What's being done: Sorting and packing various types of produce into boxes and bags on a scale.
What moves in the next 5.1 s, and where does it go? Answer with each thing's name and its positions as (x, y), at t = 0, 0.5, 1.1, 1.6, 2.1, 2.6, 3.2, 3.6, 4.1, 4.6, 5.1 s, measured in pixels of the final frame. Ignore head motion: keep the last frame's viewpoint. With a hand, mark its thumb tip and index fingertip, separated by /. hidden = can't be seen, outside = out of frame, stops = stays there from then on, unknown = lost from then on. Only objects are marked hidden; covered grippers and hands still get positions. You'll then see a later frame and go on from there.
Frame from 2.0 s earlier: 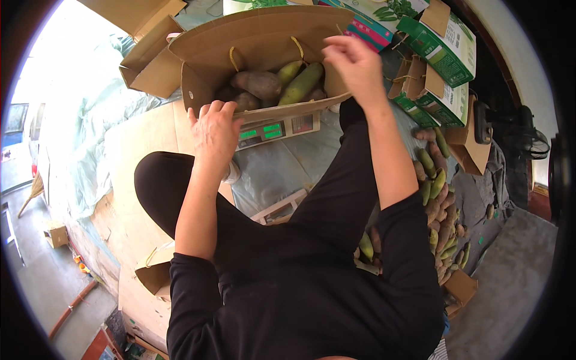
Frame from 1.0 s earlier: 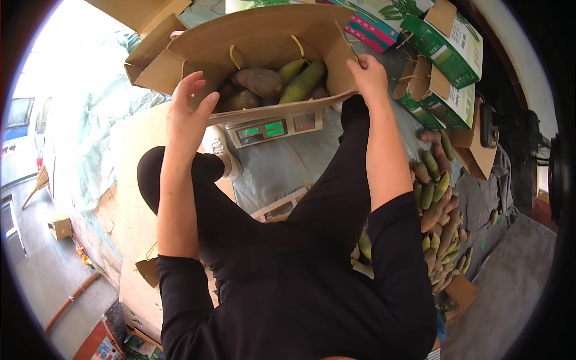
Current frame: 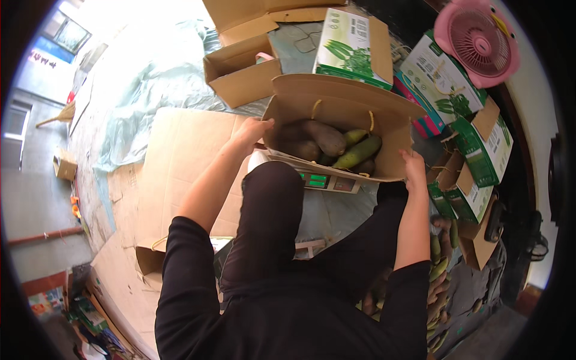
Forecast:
cardboard produce box with rope handles: (337, 130) (268, 120) (176, 208) (178, 224) (181, 217) (154, 226) stops
green and white cardboard box with rope handles: (484, 144) (484, 144) (484, 144) (484, 144) (484, 144) (484, 144) (484, 144) (484, 142) (492, 152) (485, 188) (455, 158)
left hand: (274, 121)/(274, 126) (208, 132)/(213, 136) (143, 213)/(146, 215) (147, 223)/(147, 221) (140, 217)/(137, 214) (148, 165)/(142, 155) (289, 148)/(295, 131) (288, 145)/(294, 129) (289, 147)/(295, 130) (287, 149)/(292, 133) (294, 152)/(299, 135)
right hand: (401, 151)/(398, 149) (351, 127)/(349, 121) (215, 212)/(215, 207) (217, 225)/(221, 220) (206, 179)/(203, 169) (408, 144)/(407, 137) (449, 158)/(449, 154) (455, 135)/(457, 137) (476, 160)/(474, 162) (483, 223)/(480, 223) (496, 209)/(494, 208)

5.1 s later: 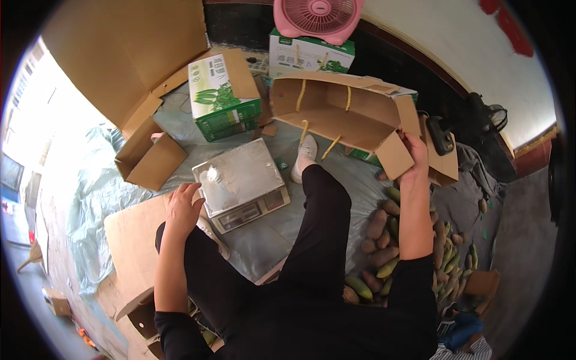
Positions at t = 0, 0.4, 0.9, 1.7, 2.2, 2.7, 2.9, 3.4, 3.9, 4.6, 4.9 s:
green and white cardboard box with rope handles: (347, 117) (254, 171) (230, 167) (222, 170) (225, 172) (230, 168) (233, 165) (230, 171) (227, 166) (235, 170) (232, 163)
light green radish: (389, 267) (389, 267) (389, 267) (389, 267) (389, 267) (389, 267) (389, 267) (389, 267) (389, 267) (395, 263) (394, 253)
left hand: (201, 201)/(198, 186) (205, 210)/(207, 201) (198, 214)/(200, 210) (205, 210)/(213, 203) (204, 205)/(209, 205) (205, 202)/(210, 201) (206, 200)/(210, 198) (189, 209)/(193, 192) (183, 206)/(188, 190) (200, 211)/(201, 194) (211, 207)/(209, 189)
right hand: (404, 127)/(402, 127) (355, 156)/(347, 154) (308, 130)/(300, 130) (272, 173)/(267, 172) (272, 180)/(266, 175) (276, 174)/(275, 176) (275, 173)/(272, 173) (357, 219)/(355, 214) (363, 273)/(364, 275) (394, 263)/(387, 267) (393, 257)/(387, 258)

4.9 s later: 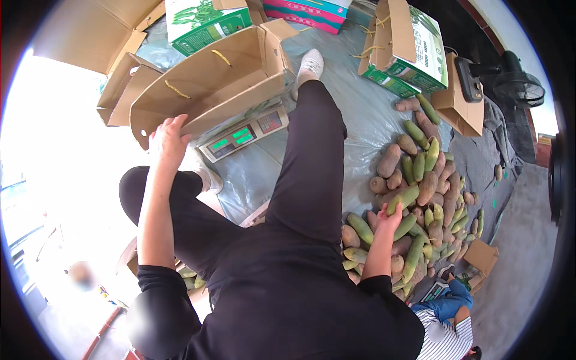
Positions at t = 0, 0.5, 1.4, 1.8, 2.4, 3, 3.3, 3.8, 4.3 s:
light green radish: (403, 199) (324, 67) hidden hidden hidden hidden (224, 108) stops
large purplish-brown sweet potato: (389, 196) (389, 196) (389, 196) (389, 196) (389, 196) (396, 190) (397, 122) (229, 72) (226, 95)
left hand: (187, 138)/(184, 117) (188, 138)/(192, 132) (184, 136)/(186, 125) (178, 135)/(180, 123) (175, 136)/(177, 125) (186, 137)/(188, 130) (188, 136)/(191, 128) (185, 135)/(191, 128) (184, 138)/(185, 128)
right hand: (402, 202)/(395, 202) (358, 100)/(354, 87) (209, 89)/(208, 80) (386, 147)/(385, 145) (388, 195)/(383, 203) (394, 188)/(388, 190) (395, 142)/(398, 132) (260, 85)/(250, 54) (239, 100)/(236, 91)

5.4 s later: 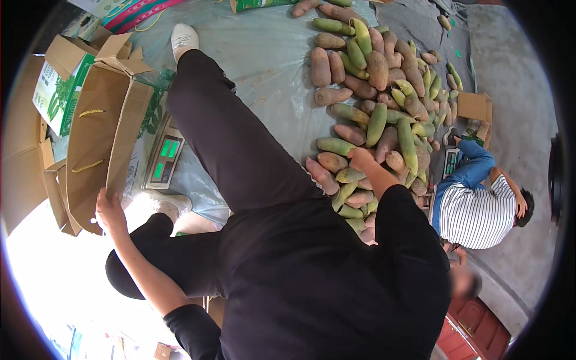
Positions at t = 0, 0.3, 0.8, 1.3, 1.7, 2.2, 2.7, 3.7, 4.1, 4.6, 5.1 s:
green and white cardboard box with rope handles: (112, 139) (101, 144) (88, 153) (81, 164) (78, 163) (88, 161) (101, 143) (87, 155) (84, 160) (85, 168) (85, 173)
green radish with thin root: (351, 175) (346, 173) (325, 134) (92, 73) (98, 177) (110, 164) stops
green radish with yellowish tip: (336, 146) (336, 146) (336, 146) (336, 146) (336, 146) (336, 146) (336, 146) (333, 133) (332, 128) (225, 4) (83, 134)
left hand: (109, 203)/(101, 194) (110, 204)/(102, 195) (119, 199)/(113, 191) (118, 201)/(117, 191) (117, 200)/(118, 192) (115, 199)/(110, 191) (115, 194)/(106, 184) (117, 200)/(113, 193) stops
right hand: (348, 158)/(346, 154) (352, 171)/(348, 163) (339, 146)/(339, 123) (127, 89)/(103, 47) (113, 168)/(98, 162) (101, 122)/(87, 107) (322, 115)/(320, 107) (321, 153)/(322, 137) (330, 125)/(331, 108) outside (82, 118)/(84, 81)

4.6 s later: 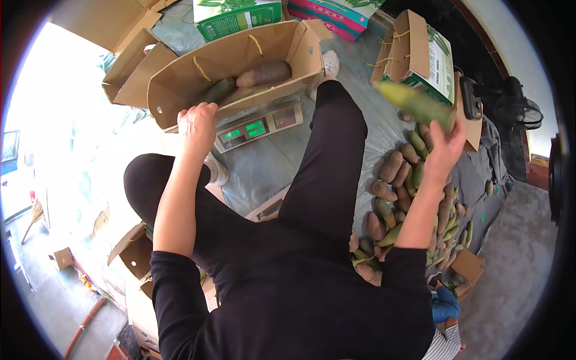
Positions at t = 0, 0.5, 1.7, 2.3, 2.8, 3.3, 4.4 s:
green and white cardboard box with rope handles: (236, 74) (229, 76) (268, 81) (268, 81) (251, 75) (245, 73) (237, 68)
green radish with yellowish tip: (416, 103) (274, 58) hidden hidden hidden (280, 79) (280, 79)
long green radish: (409, 260) (409, 260) (409, 260) (412, 258) (408, 254) (416, 230) (218, 96)
left hand: (209, 118)/(213, 114) (211, 118)/(214, 112) (201, 112)/(198, 96) (206, 112)/(201, 97) (200, 120)/(196, 105) (202, 120)/(200, 104) (203, 120)/(207, 113)
right hand: (433, 123)/(449, 113) (289, 50)/(309, 33) (353, 228)/(355, 224) (402, 268)/(413, 272) (401, 268)/(409, 272) (405, 240)/(409, 241) (236, 94)/(234, 79)

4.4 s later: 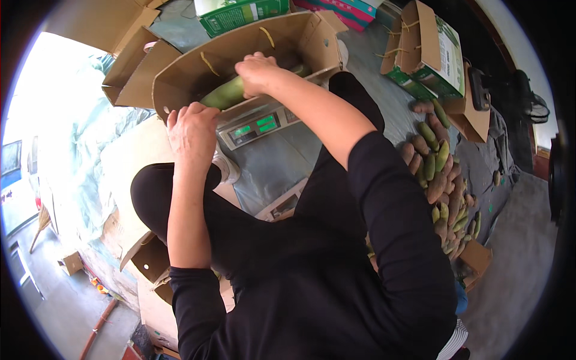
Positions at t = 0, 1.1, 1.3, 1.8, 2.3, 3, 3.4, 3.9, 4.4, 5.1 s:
green and white cardboard box with rope handles: (245, 65) (255, 71) (255, 71) (255, 71) (251, 76) (243, 69) (238, 69) (242, 73) (245, 74) (253, 68)
long green radish: (225, 94) (237, 84) stops
tan sweet potato: (407, 258) (407, 258) (407, 258) (413, 255) (409, 252) (424, 93) (300, 44) (278, 61) stops
left hand: (212, 121)/(215, 113) (196, 117)/(193, 103) (203, 112)/(201, 98) (208, 112)/(202, 99) (207, 117)/(203, 104) (207, 120)/(208, 111) (209, 119)/(209, 111) (212, 120)/(208, 109) (211, 118)/(206, 106) (202, 121)/(198, 110)
right hand: (244, 91)/(240, 75) (359, 224)/(359, 226) (363, 233)/(364, 234) (401, 252)/(407, 249) (407, 249)/(415, 246) (435, 114)/(446, 90) (299, 60)/(302, 26) (383, 91)/(387, 78) (375, 179)/(377, 175) (372, 163)/(374, 160)

